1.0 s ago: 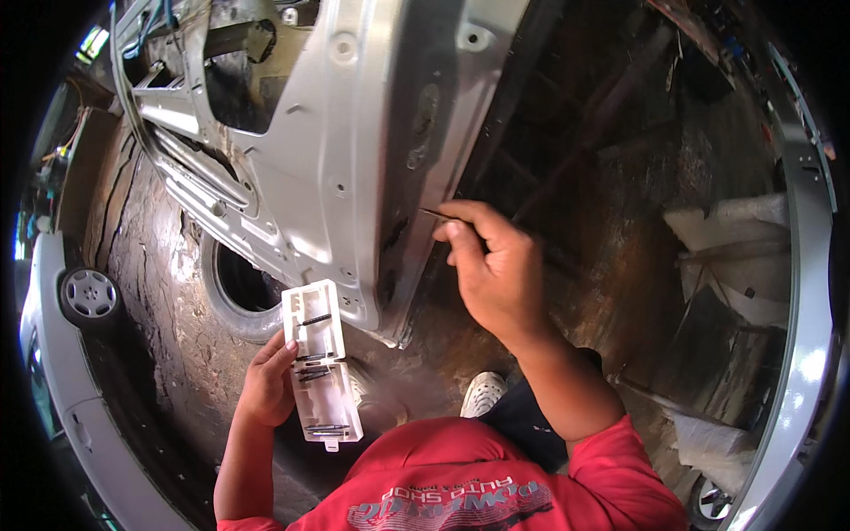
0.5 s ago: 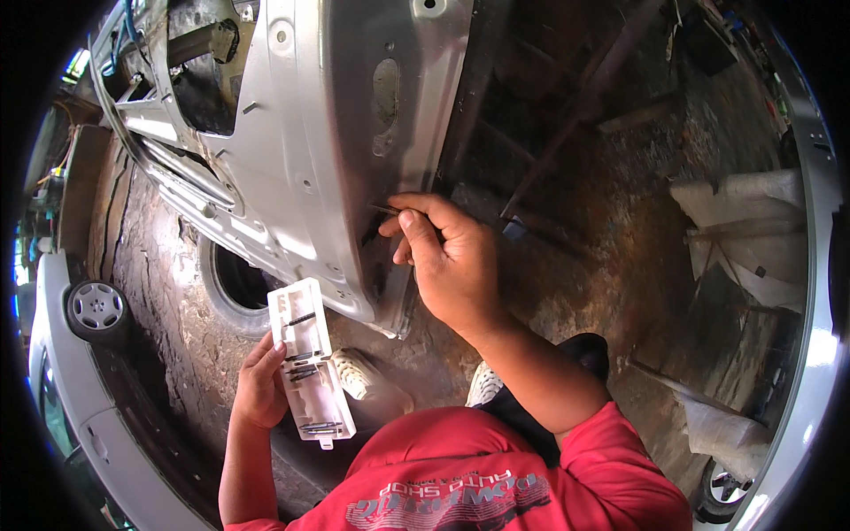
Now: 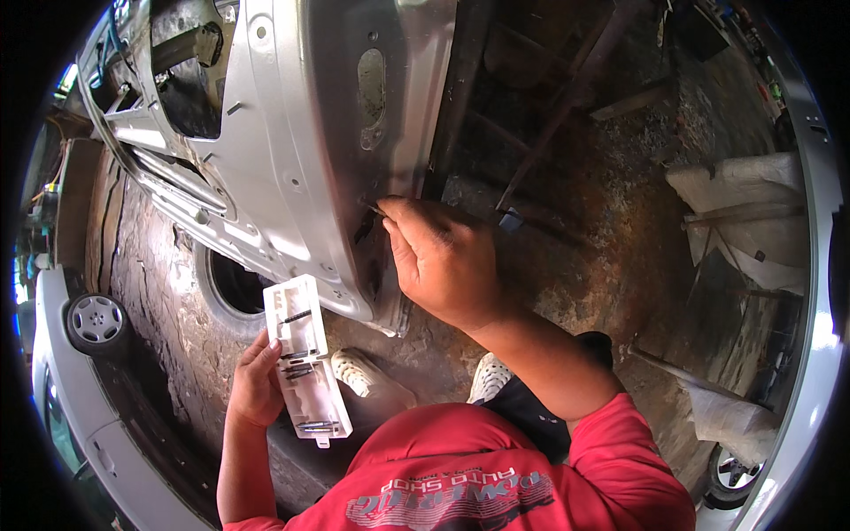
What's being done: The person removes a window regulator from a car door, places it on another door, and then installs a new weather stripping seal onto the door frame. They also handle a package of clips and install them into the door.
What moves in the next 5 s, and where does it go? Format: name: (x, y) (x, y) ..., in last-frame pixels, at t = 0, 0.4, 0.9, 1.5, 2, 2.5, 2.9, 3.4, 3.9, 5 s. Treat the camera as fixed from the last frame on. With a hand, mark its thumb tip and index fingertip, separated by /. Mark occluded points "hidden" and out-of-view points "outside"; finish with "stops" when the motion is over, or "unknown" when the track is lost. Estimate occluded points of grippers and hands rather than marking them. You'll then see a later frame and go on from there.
white plastic drill bit case: (305, 358) (302, 341) (361, 348) (476, 342) (463, 327) stops
small dark drill bit: (373, 207) (428, 272) hidden hidden hidden (422, 330) (428, 329) (433, 334) (443, 334) (445, 335)
round metal drill chuck: hidden (460, 328) hidden hidden hidden (492, 340) (476, 324) (473, 327) (475, 328) (463, 330)
left hand: (276, 342)/(291, 319) (263, 337)/(276, 309) (339, 372)/(350, 339) (406, 377)/(399, 361) (422, 369)/(420, 350) (431, 333)/(432, 334) (428, 333)/(431, 329) (435, 340)/(437, 333) stops
right hand: (393, 218)/(386, 206) (446, 287)/(425, 268) (423, 390)/(417, 383) (516, 338)/(516, 337) (490, 312)/(488, 315) (472, 331)/(469, 317) (468, 339)/(455, 328) (465, 337)/(463, 332) (468, 336)/(464, 331) (457, 337)/(456, 333)

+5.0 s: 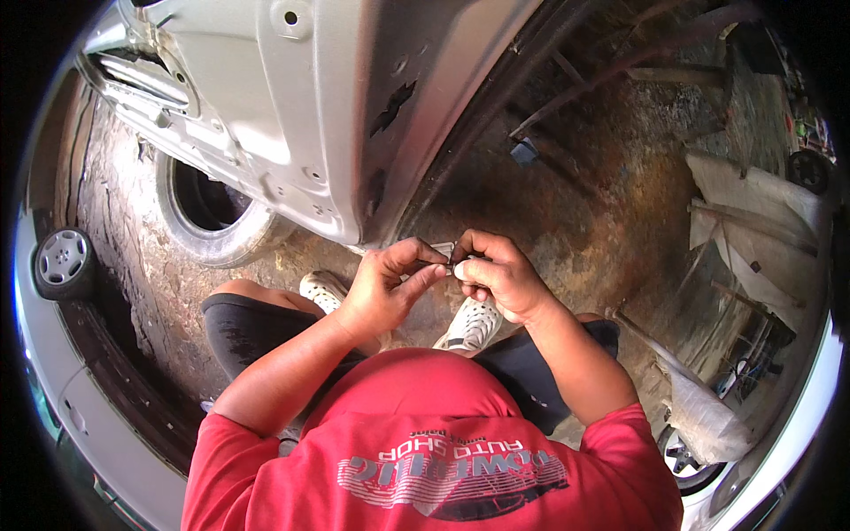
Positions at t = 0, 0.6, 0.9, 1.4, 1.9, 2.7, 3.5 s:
small dark drill bit: (445, 267) hidden hidden hidden hidden (411, 280) (417, 287)
round metal drill chuck: (469, 263) (477, 268) (471, 272) (474, 273) (469, 264) (457, 284) (457, 291)
left hand: (439, 271)/(440, 268) (443, 275)/(440, 275) (443, 281)/(440, 276) (444, 270)/(432, 279) (438, 264)/(422, 283) (438, 303)/(436, 271) (428, 304)/(431, 277)
right hand: (461, 272)/(460, 266) (459, 276)/(464, 269) (462, 284)/(466, 281) (463, 282)/(458, 266) (469, 269)/(459, 260) (475, 258)/(463, 302) (453, 296)/(446, 303)

